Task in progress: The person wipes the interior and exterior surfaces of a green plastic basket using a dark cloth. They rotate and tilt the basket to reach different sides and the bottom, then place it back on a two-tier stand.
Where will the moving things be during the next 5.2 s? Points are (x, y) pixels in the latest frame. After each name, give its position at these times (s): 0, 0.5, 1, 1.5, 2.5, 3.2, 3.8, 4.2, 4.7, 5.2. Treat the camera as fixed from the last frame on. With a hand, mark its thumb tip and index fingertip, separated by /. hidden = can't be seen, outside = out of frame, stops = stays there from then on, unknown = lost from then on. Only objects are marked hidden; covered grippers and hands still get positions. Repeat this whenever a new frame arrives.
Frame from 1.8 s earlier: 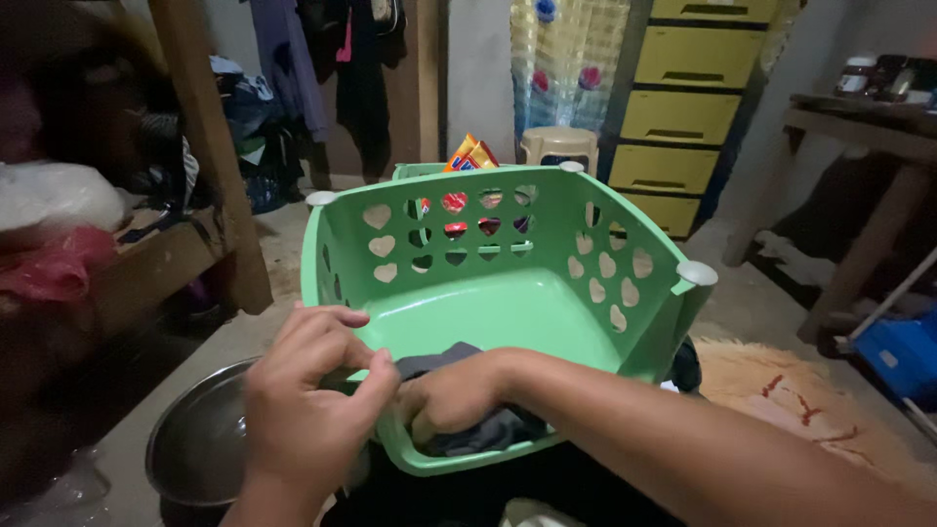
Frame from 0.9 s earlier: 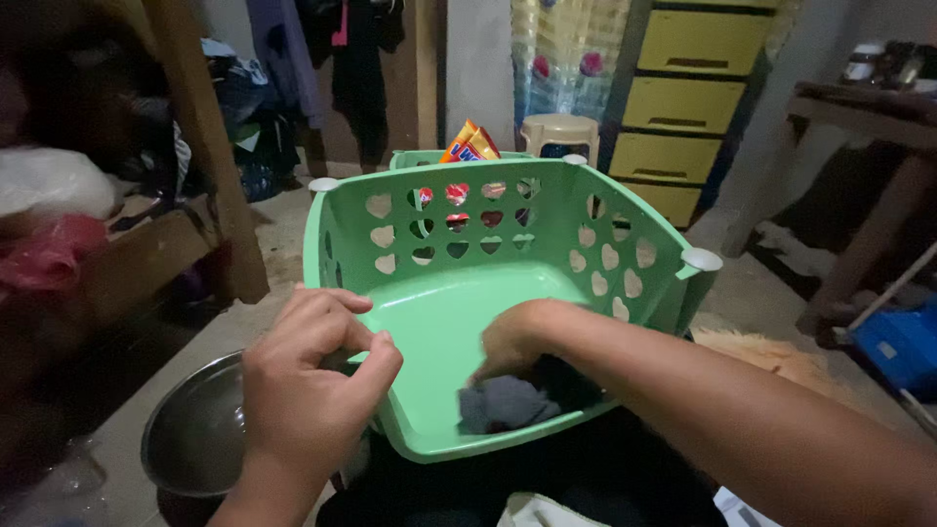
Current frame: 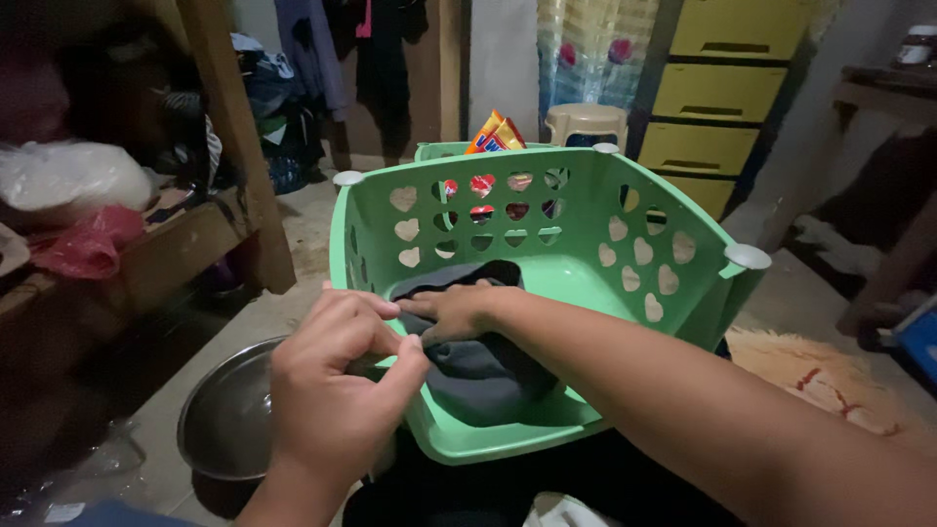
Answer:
green plastic basket with heart holes: (524, 293) (517, 295) (509, 297) (513, 297) (512, 297) (515, 297) (513, 297) (513, 296) (526, 244) (512, 153)
dark grey cloth: (480, 356) (571, 335) (571, 375) (541, 420) (572, 252) (522, 391) (470, 408) (480, 405) (515, 325) (479, 248)
left hand: (414, 343)/(393, 358) (424, 333)/(407, 350) (416, 334)/(400, 346) (412, 345)/(395, 362) (405, 320)/(397, 329) (409, 328)/(394, 343) (452, 396)/(354, 337) (431, 394)/(362, 337) (424, 315)/(340, 263) (385, 167)/(291, 76)
right hand: (421, 349)/(398, 305) (531, 306)/(546, 277) (562, 362)/(575, 353) (547, 403)/(547, 400) (576, 220)/(569, 194) (489, 345)/(486, 363) (466, 415)/(468, 398) (482, 432)/(519, 430) (538, 356)/(539, 342) (501, 268)/(489, 256)

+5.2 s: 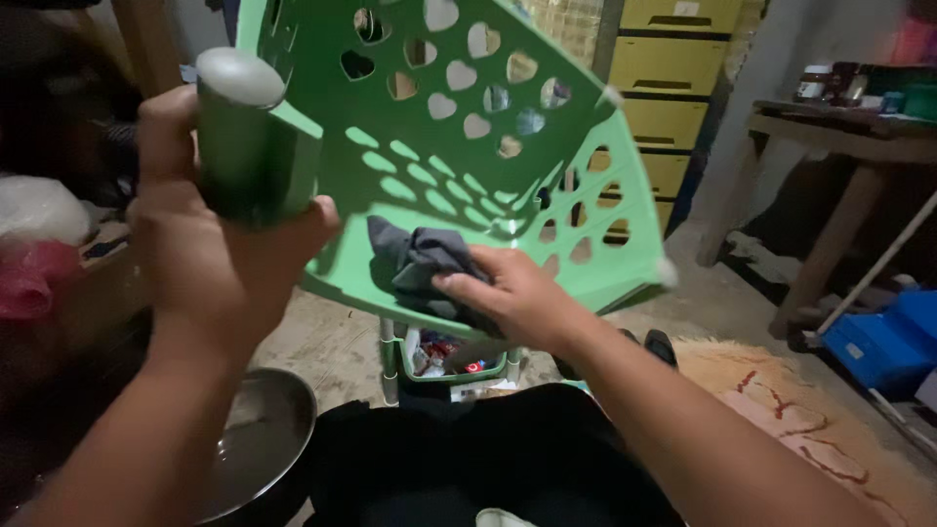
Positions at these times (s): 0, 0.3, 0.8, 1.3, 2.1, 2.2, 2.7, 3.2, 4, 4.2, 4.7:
green plastic basket with heart holes: (447, 183) (460, 233) (461, 263) (471, 312) (470, 314) (469, 310) (471, 322) (465, 320) (478, 327) stops
dark grey cloth: (425, 269) (390, 312) (366, 350) (344, 417) (385, 359) (381, 349) (389, 284) (471, 326) (506, 496) (469, 441) (506, 320)
left hand: (326, 197)/(236, 119) (342, 263)/(262, 176) (343, 296)/(266, 215) (353, 345)/(286, 271) (348, 347)/(294, 264) (347, 347)/(292, 260) (350, 346)/(312, 256) (350, 349)/(312, 265) (356, 340)/(325, 250) (361, 337)/(323, 243) (356, 343)/(320, 253)
right hand: (445, 287)/(435, 277) (387, 305)/(375, 285) (374, 359)/(370, 375) (330, 374)/(313, 352) (341, 393)/(323, 380) (337, 395)/(316, 371) (371, 292)/(369, 243) (457, 338)/(466, 317) (488, 482)/(481, 473) (465, 392)/(444, 387) (513, 254)/(492, 265)

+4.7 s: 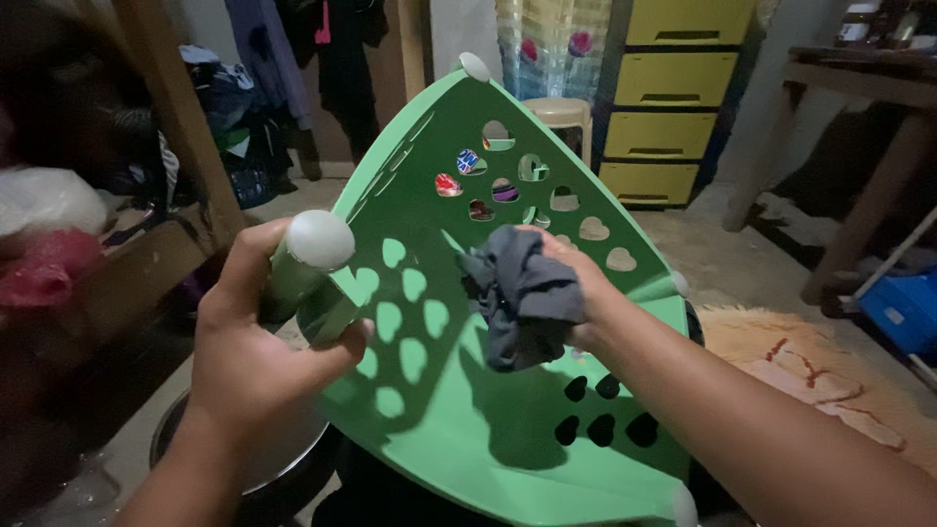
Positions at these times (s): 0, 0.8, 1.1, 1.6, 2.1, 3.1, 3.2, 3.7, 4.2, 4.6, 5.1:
green plastic basket with heart holes: (490, 300) (496, 300) (493, 298) (497, 296) (505, 306) (515, 258) (508, 263) (521, 247) (530, 226) (521, 232) (522, 241)
dark grey cloth: (523, 296) (416, 301) (418, 297) (405, 275) (541, 341) (469, 390) (453, 380) (372, 262) (411, 367) (520, 297) (437, 361)
left hand: (363, 328)/(318, 233) (361, 326)/(323, 229) (362, 328)/(323, 231) (365, 322)/(330, 221) (391, 314)/(354, 222) (372, 260)/(340, 162) (383, 256)/(337, 162) (414, 250)/(347, 143) (442, 158)/(410, 68) (442, 136)/(433, 9) (461, 119)/outside
right hand: (528, 226)/(507, 238) (435, 312)/(414, 301) (428, 328)/(417, 292) (422, 314)/(388, 255) (554, 347)/(529, 318) (473, 397)/(467, 379) (453, 388)/(451, 370) (341, 284)/(334, 267) (416, 415)/(408, 346) (522, 313)/(502, 260) (453, 386)/(435, 352)

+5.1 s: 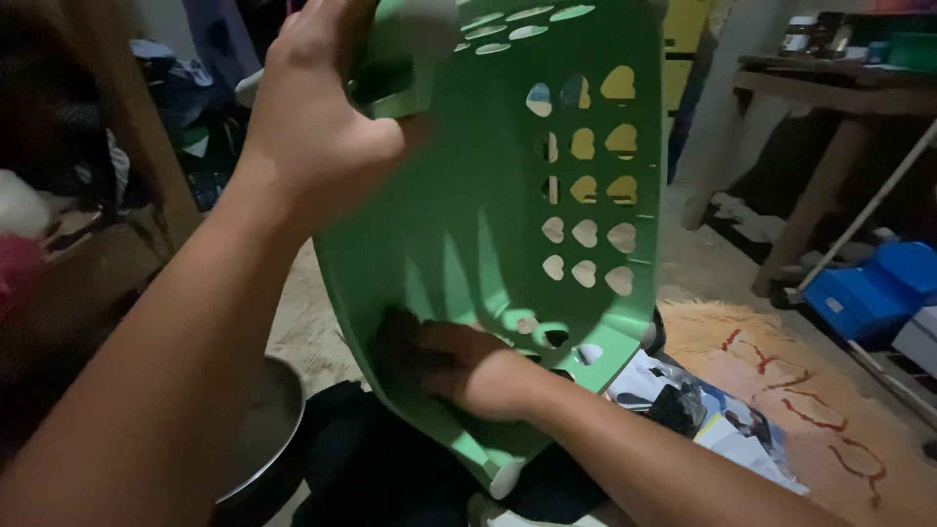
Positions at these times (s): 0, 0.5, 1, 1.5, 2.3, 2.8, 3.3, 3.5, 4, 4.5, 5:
green plastic basket with heart holes: (486, 231) (502, 225) (493, 230) (505, 229) (422, 233) (426, 229) (485, 221) (466, 230) (451, 233) (459, 235) (478, 239)
dark grey cloth: (407, 356) (452, 375) (507, 313) (437, 341) (453, 403) (463, 420) (544, 305) (495, 293) (438, 356) (446, 343) (510, 329)
left hand: (424, 111)/outside (436, 124)/(418, 4) (422, 136)/(418, 10) (422, 135)/(420, 2) (315, 273)/(162, 199) (343, 351)/(341, 339) (320, 249)/(318, 224) (318, 275)/(317, 247) (310, 298)/(310, 275) (318, 289)/(316, 270) (323, 292)/(324, 266)
right hand: (424, 380)/(405, 347) (466, 402)/(466, 391) (519, 321)/(511, 312) (439, 328)/(420, 315) (425, 457)/(431, 414) (428, 477)/(425, 410) (542, 331)/(544, 291) (489, 290)/(508, 245) (460, 359)/(444, 346) (417, 384)/(421, 375) (490, 344)/(509, 329)

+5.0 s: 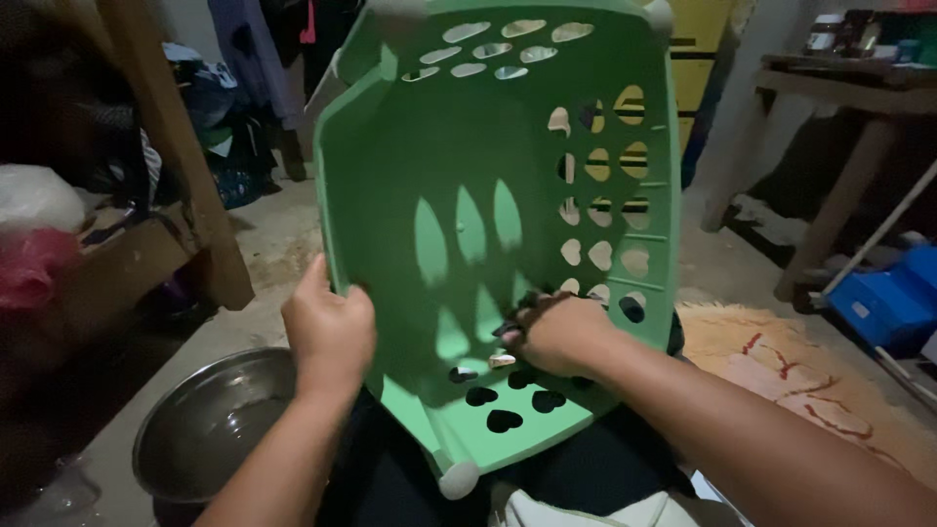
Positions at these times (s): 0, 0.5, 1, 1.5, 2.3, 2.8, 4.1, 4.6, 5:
green plastic basket with heart holes: (498, 234) (501, 227) (502, 224) (509, 227) (508, 226) stops
dark grey cloth: (527, 325) (625, 383) (572, 275) (510, 336) (474, 342) (488, 409) (543, 373) (451, 390) (605, 345)
left hand: (348, 285)/(348, 260) (352, 274)/(351, 241) (359, 272)/(362, 246) (354, 278)/(356, 240) (363, 271)/(361, 242) (362, 270)/(361, 239) (373, 262)/(367, 229) (370, 259)/(362, 220) (372, 259)/(368, 229)
right hand: (507, 338)/(526, 325) (607, 370)/(624, 376) (549, 290)/(538, 278) (485, 349)/(496, 321) (476, 361)/(452, 346) (492, 454)/(475, 438) (540, 366)/(561, 351) (425, 419)/(434, 371) (606, 366)/(602, 327)

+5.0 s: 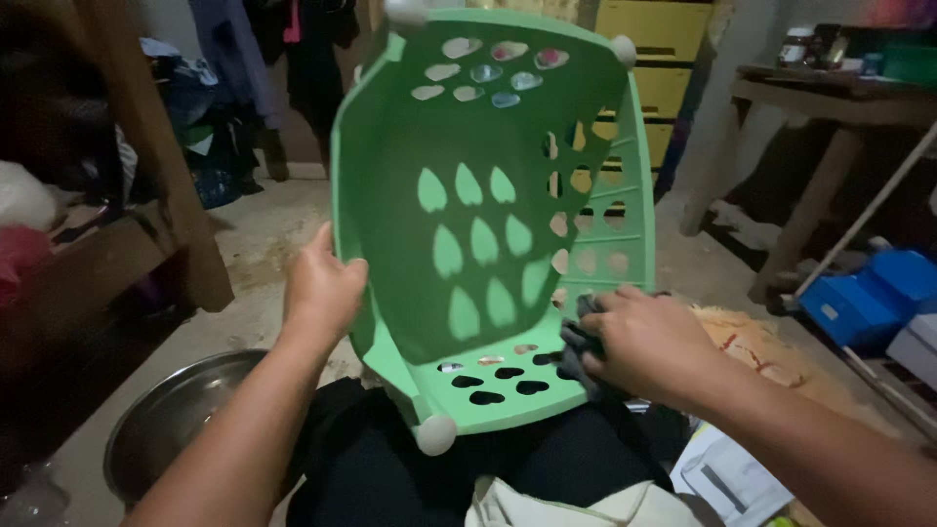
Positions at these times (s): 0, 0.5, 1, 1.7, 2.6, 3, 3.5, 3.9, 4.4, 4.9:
dark grey cloth: (589, 346) (598, 309) (387, 353) (479, 415) (396, 190) (377, 233) (387, 241) (426, 347) (425, 339) (437, 340)
left hand: (359, 260)/(355, 230) (363, 258)/(357, 233) (375, 228)/(379, 225) (373, 258)/(373, 234) (355, 230)/(377, 247) (351, 232)/(380, 236) (367, 234)/(383, 251) (383, 247)/(385, 245) (401, 307)/(369, 273) (491, 401)/(395, 313)
right hand: (589, 366)/(586, 328) (585, 311)/(590, 270) (382, 344)/(374, 330) (506, 434)/(463, 385) (420, 202)/(411, 158) (378, 213)/(367, 212) (379, 227)/(376, 234) (406, 326)/(405, 326) (412, 344)/(441, 344) (422, 351)/(451, 342)

